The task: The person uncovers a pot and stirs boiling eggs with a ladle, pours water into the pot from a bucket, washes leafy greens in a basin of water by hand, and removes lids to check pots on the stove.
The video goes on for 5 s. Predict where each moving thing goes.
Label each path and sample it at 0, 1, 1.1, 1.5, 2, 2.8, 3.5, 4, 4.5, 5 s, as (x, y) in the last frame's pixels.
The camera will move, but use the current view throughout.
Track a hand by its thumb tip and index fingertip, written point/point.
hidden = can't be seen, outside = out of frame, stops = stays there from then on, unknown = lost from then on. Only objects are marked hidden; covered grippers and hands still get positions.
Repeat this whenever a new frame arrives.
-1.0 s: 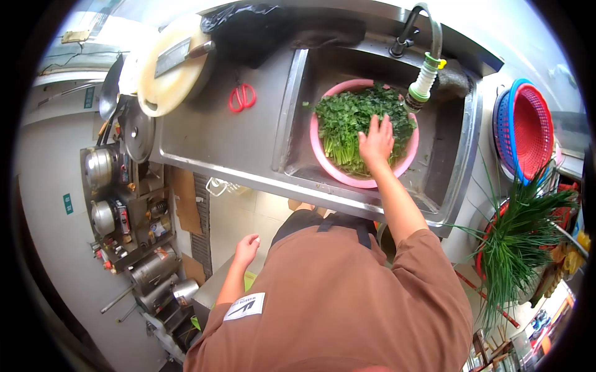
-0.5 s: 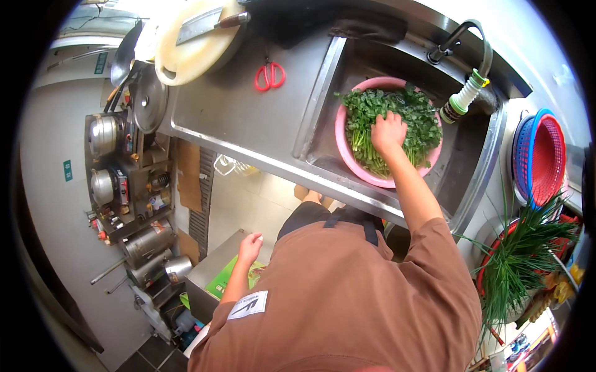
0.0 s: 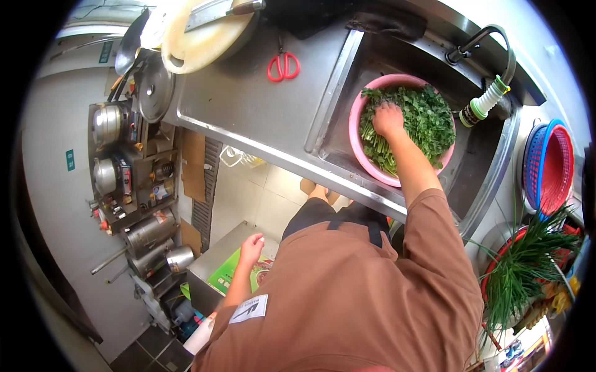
bunch of leafy greens: (408, 127) (403, 126) (405, 127) (401, 125) (404, 126) (405, 126) (382, 135) stops
left hand: (263, 239)/(262, 234) (264, 232)/(264, 229) (263, 227)/(262, 223) (273, 226)/(273, 222) (277, 230)/(275, 225) (267, 241)/(266, 237) (229, 248)/(232, 247) (232, 265)/(233, 266) (202, 253)/(203, 254) (182, 241)/(185, 243)
right hand: (377, 115)/(379, 108) (400, 132)/(413, 120) (416, 137)/(427, 127) (405, 137)/(426, 135) (395, 135)/(411, 120) (387, 135)/(394, 118) (380, 145)/(391, 137) (150, 151)/(148, 148) (95, 151)/(100, 148) (108, 161)/(108, 158)

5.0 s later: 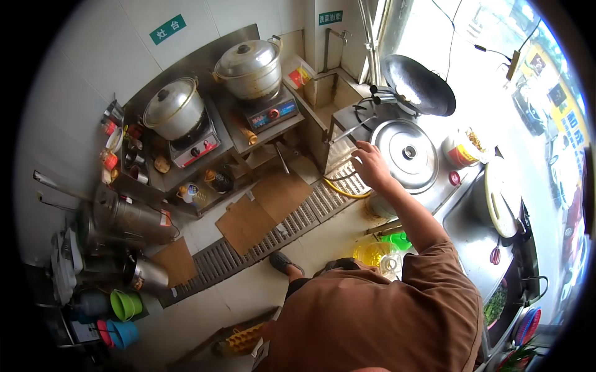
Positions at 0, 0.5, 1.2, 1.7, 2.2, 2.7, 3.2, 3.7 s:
stained domed aluminum pot lid with black knob: (246, 57) (246, 57) (246, 57) (246, 57) (246, 57) (246, 57) (246, 62) (246, 33)
left hand: (275, 321)/(277, 325) (219, 298)/(221, 299) (224, 275)/(226, 277) (230, 278)/(233, 281) (211, 278)/(212, 278) (219, 269)/(222, 270) (232, 253)/(234, 254) (232, 246)/(235, 248)
right hand: (354, 160)/(354, 156) (304, 128)/(306, 126) (310, 78)/(315, 70) (294, 119)/(303, 118) (292, 88)/(297, 87) (241, 51)/(244, 47) (237, 50)/(244, 43) (241, 22)/(248, 21)

